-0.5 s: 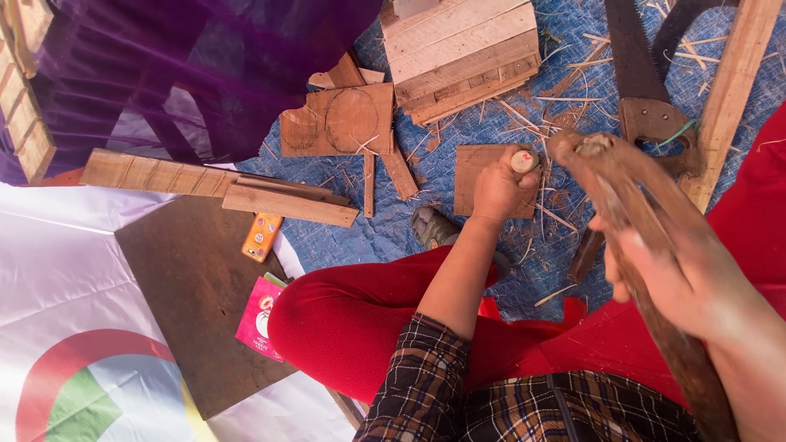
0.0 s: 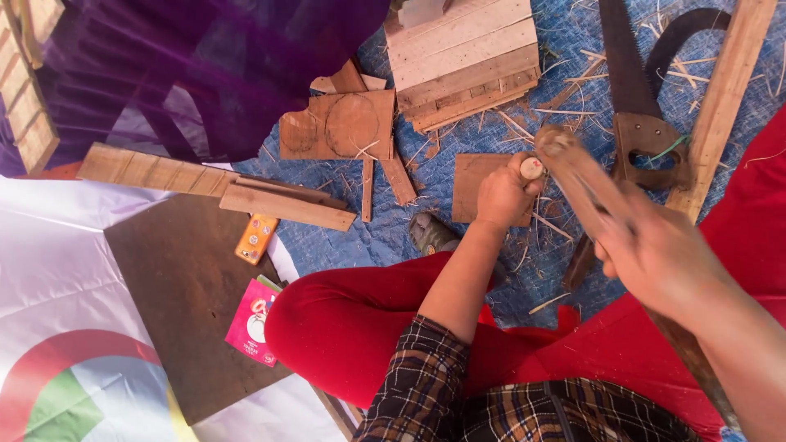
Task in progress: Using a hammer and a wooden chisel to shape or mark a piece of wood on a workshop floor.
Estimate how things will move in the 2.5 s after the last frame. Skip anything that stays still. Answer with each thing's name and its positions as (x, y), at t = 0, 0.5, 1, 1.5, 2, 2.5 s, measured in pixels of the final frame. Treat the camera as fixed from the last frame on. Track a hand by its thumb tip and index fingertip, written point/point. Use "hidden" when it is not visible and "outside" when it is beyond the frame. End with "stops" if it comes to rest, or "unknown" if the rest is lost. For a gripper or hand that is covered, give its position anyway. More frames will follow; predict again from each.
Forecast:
claw hammer with wooden handle: (632, 264) (633, 260) (645, 285) (655, 301) (651, 302) (649, 299)
wooden-handled chisel: (528, 171) (533, 170) (520, 163) (503, 157) (525, 169) (521, 168)
left hand: (541, 177)/(532, 153) (540, 177)/(534, 156) (533, 169)/(525, 150) (515, 168)/(514, 148) (536, 180)/(532, 155) (534, 179)/(528, 155)
right hand: (598, 212)/(590, 206) (598, 229)/(598, 207) (614, 218)/(607, 244) (637, 240)/(622, 263) (632, 240)/(618, 262) (627, 237)/(620, 260)

